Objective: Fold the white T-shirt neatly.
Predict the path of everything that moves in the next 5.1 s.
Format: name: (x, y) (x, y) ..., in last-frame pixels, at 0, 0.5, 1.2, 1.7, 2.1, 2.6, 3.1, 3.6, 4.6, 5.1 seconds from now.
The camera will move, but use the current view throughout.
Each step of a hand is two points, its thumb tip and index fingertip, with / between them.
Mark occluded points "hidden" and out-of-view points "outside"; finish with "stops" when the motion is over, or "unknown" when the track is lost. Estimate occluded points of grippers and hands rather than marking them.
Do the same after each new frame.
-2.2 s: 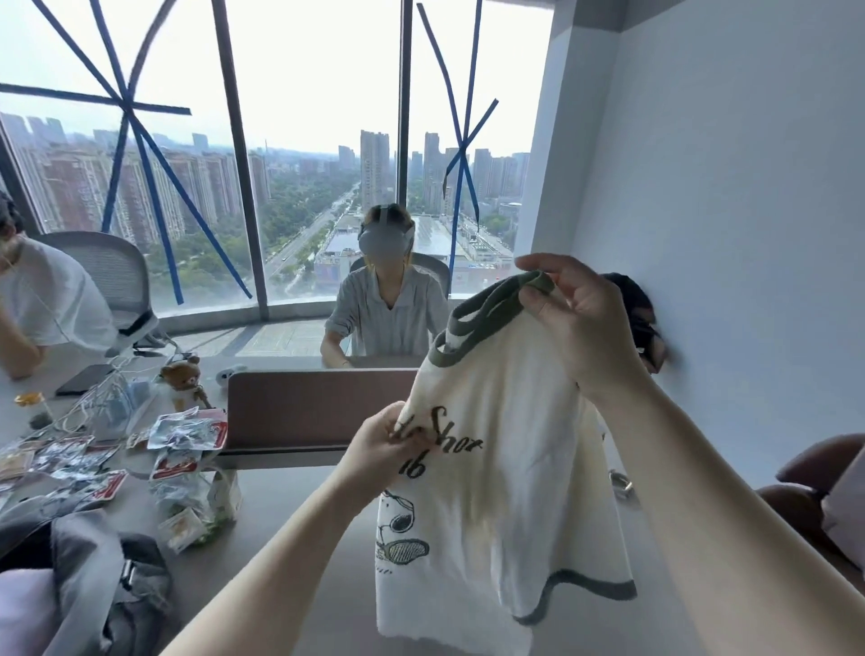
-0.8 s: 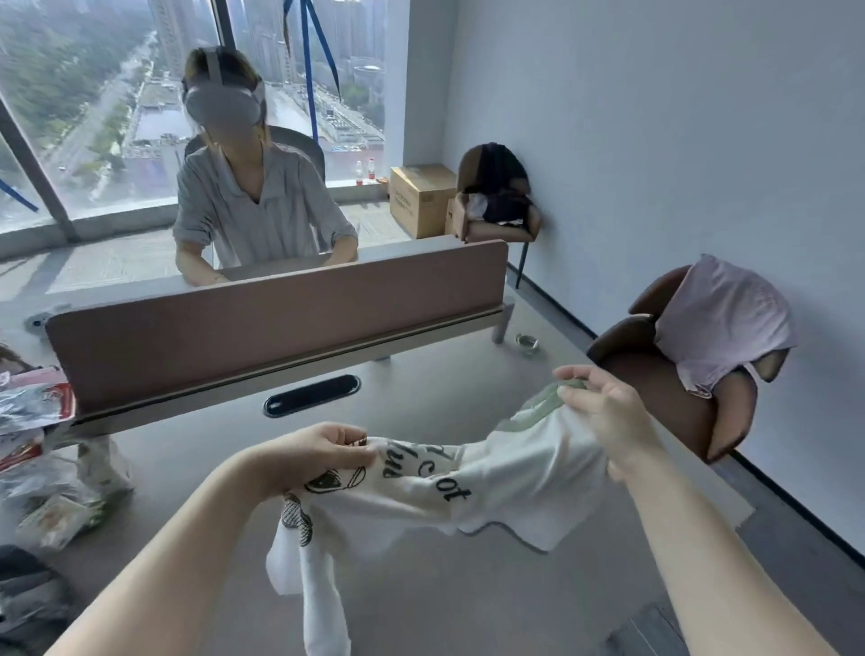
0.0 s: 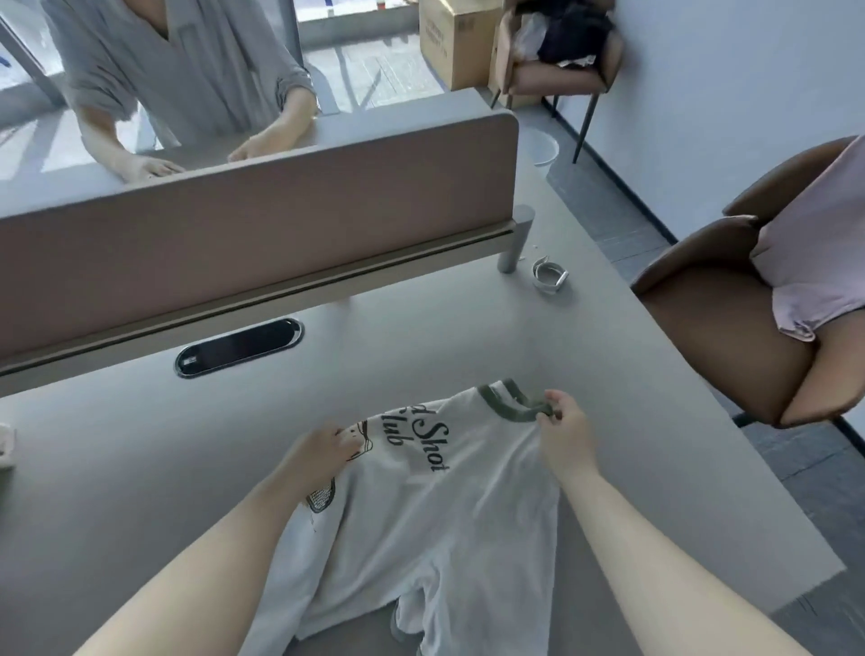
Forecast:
white T-shirt with green trim: (432, 521) (397, 527) (320, 542) (316, 544) (324, 542) (316, 548) (329, 533) (241, 542) (243, 581) (279, 570)
left hand: (356, 441)/(341, 451) (287, 516)/(275, 526) (140, 500)/(133, 509) (108, 506)/(109, 507) (129, 559)/(121, 529) (103, 578)/(106, 563) (167, 633)/(166, 588) outside (132, 478)/(151, 515) (92, 526)/(105, 498)
right hand: (543, 419)/(541, 396) (399, 501)/(392, 475) (269, 634)/(266, 588) outside outside (224, 555)/(213, 558) (237, 508)/(236, 490) (180, 421)/(172, 422) (167, 512)/(136, 512) (119, 644)/(75, 655)

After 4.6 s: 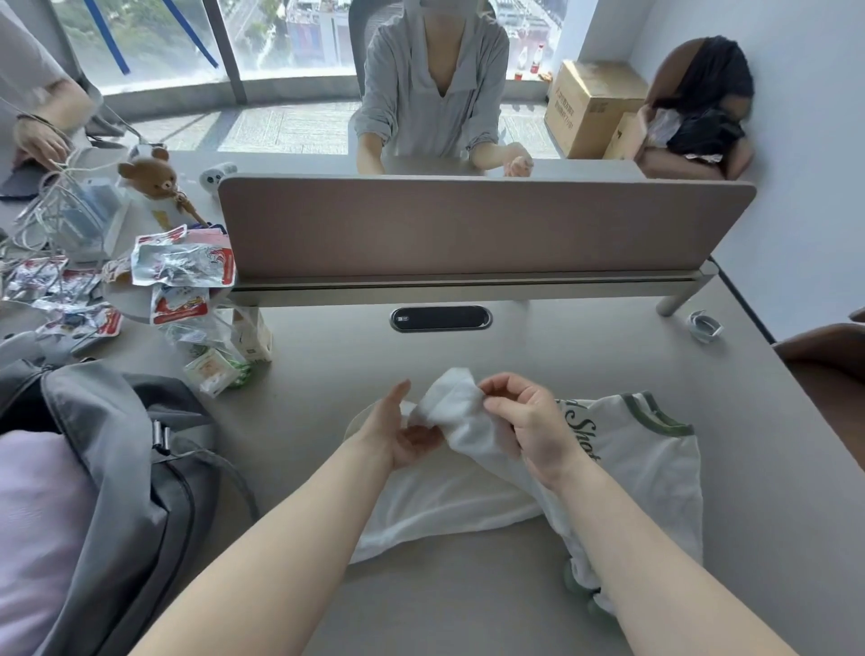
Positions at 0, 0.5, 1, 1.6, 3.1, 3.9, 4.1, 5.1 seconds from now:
white T-shirt with green trim: (520, 473) (522, 482) (520, 481) (520, 476) (507, 460) (553, 482) (543, 477) (533, 480)
left hand: (415, 383)/(427, 414) (357, 415)/(362, 398) (383, 412)/(366, 418) (355, 424)/(353, 431) (520, 493)/(519, 496) (605, 535)/(601, 540) (575, 542)/(557, 526) (613, 570)/(592, 552)
right hand: (485, 404)/(478, 395) (410, 497)/(391, 492) (446, 486)/(429, 485) (467, 444)/(456, 419) (646, 528)/(653, 504) (691, 545)/(686, 540) (663, 554)/(662, 548) (661, 584)/(661, 559)

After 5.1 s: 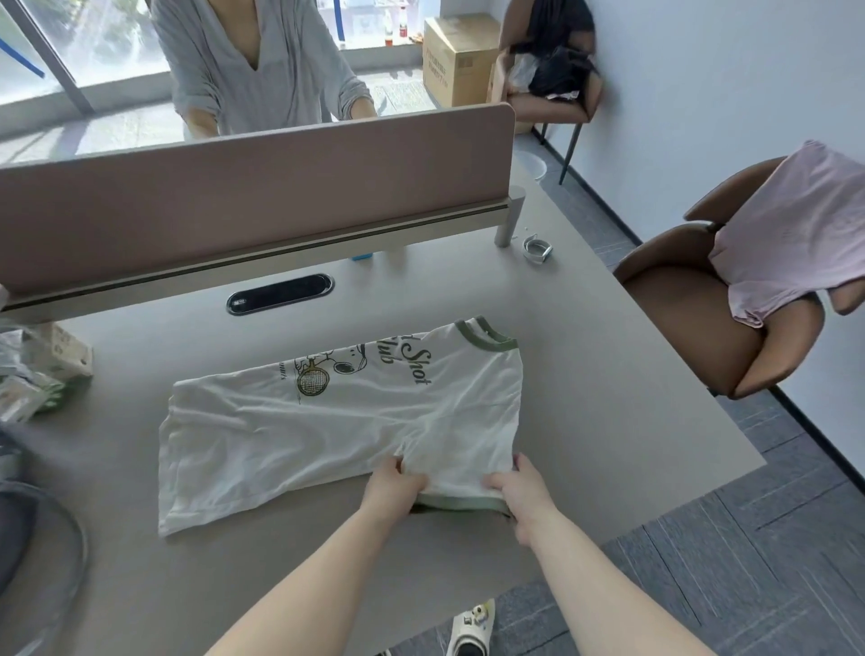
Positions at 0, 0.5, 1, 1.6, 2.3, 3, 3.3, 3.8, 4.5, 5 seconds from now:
white T-shirt with green trim: (358, 422) (357, 423) (342, 407) (342, 408) (345, 437) (322, 442) (314, 442) (371, 413) (380, 412) (363, 439)
left hand: (431, 482)/(421, 473) (409, 478)/(402, 473) (356, 416)/(364, 417) (379, 410)/(383, 424) (292, 495)/(306, 476) (189, 446)/(186, 429) (188, 460)/(188, 453) (314, 361)/(317, 358) (272, 427)/(303, 412) (257, 483)/(261, 482)
right hand: (482, 482)/(488, 462) (501, 478)/(507, 477) (485, 392)/(480, 382) (490, 382)/(486, 392) (373, 443)/(362, 436) (201, 630)/(216, 582) (210, 602)/(219, 589) (363, 484)/(362, 484) (324, 476)/(339, 465) (322, 545)/(319, 557)

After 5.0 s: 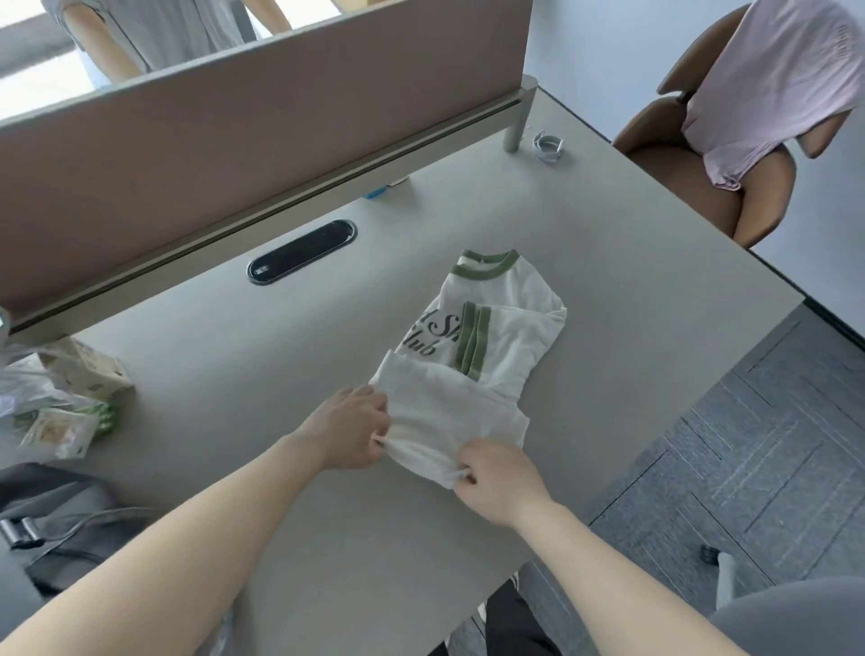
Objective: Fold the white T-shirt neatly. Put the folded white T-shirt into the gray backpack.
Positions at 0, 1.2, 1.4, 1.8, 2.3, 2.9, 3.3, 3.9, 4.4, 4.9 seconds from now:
white T-shirt with green trim: (466, 368) (498, 331) (502, 334) (449, 342) outside outside outside outside outside outside
gray backpack: (61, 541) (61, 541) (61, 541) (61, 541) (61, 541) (61, 541) outside outside outside outside
left hand: (376, 439)/(375, 438) (455, 317)/(435, 321) (457, 328)/(442, 335) (385, 335)/(373, 353) outside outside outside outside outside outside
right hand: (465, 474)/(467, 484) (523, 342)/(559, 331) (533, 354)/(539, 350) (487, 329)/(483, 325) (99, 599)/(83, 590) outside outside outside outside outside

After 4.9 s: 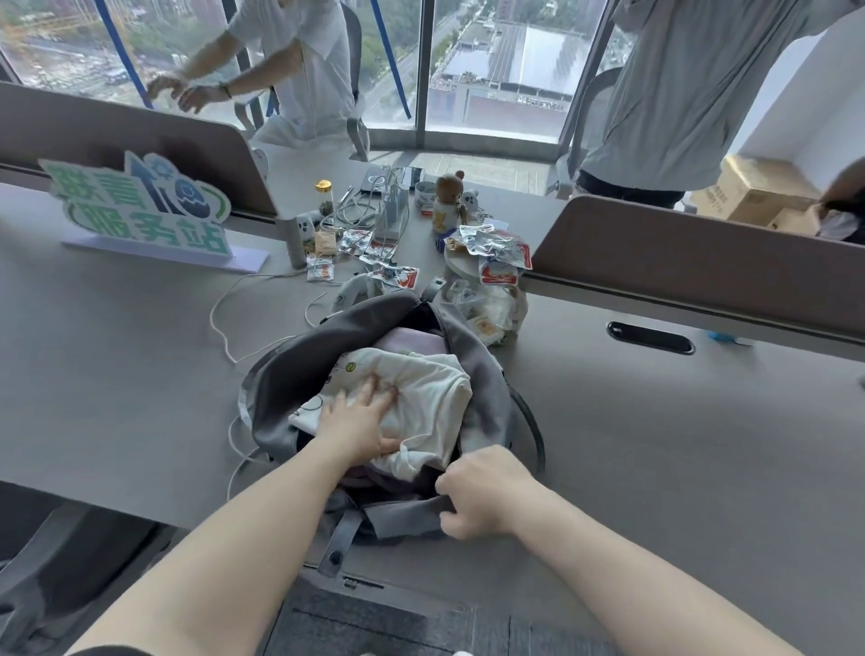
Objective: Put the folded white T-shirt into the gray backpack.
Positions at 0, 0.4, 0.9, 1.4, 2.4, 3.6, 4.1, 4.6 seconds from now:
white T-shirt with green trim: (403, 406) (391, 398) (390, 404) (371, 390) (376, 404) (380, 404) (380, 404) hidden
gray backpack: (383, 422) (383, 415) (387, 424) (396, 434) (386, 422) (371, 422) outside outside
left hand: (401, 444)/(392, 383) (418, 449)/(442, 419) (353, 402)/(362, 389) (317, 399)/(327, 386) (311, 388)/(328, 396) (337, 385)/(348, 392) (481, 504)/(476, 508) unknown
right hand: (444, 509)/(462, 503) (499, 443)/(492, 431) (457, 434)/(443, 422) (343, 430)/(349, 387) (364, 408)/(334, 404) (423, 460)/(422, 457) (510, 545)/(505, 532) unknown

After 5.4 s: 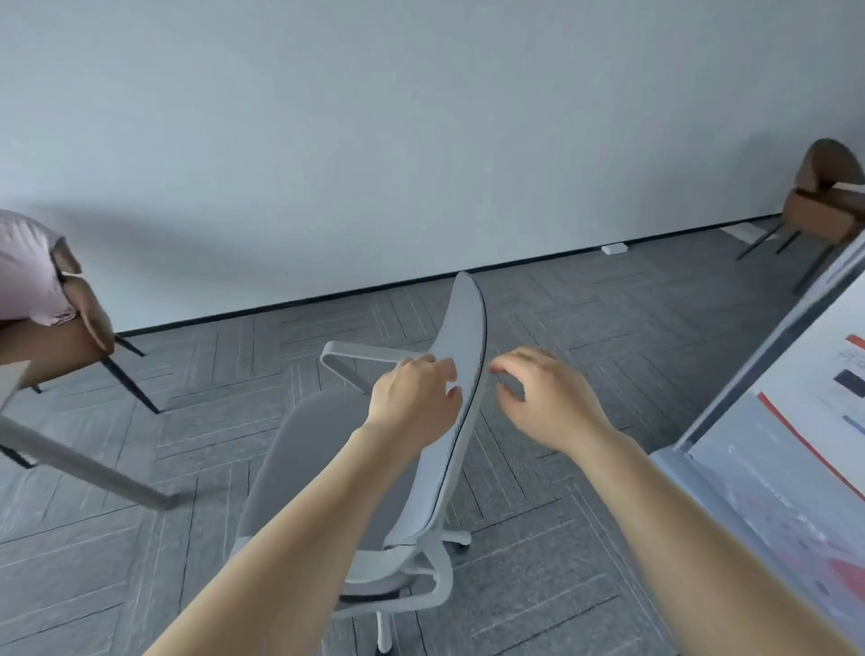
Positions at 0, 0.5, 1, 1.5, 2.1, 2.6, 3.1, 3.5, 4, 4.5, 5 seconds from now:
gray swivel office chair: (385, 480) (431, 446) (443, 424) (446, 406) (440, 399) (375, 426) (246, 448) (142, 478) outside outside outside
left hand: (455, 376)/(454, 369) (501, 333)/(492, 342) (493, 305)/(473, 313) (495, 328)/(465, 338) (464, 331)/(457, 359) (388, 350)/(366, 389) (230, 392)/(212, 426) (107, 431)/(81, 468) outside outside outside
right hand: (501, 381)/(490, 365) (550, 326)/(533, 318) (508, 298)/(485, 283) (492, 304)/(464, 300) (458, 309)/(445, 306) (375, 336)/(364, 329) (236, 363)/(225, 355) (123, 396)/(110, 392) outside outside outside

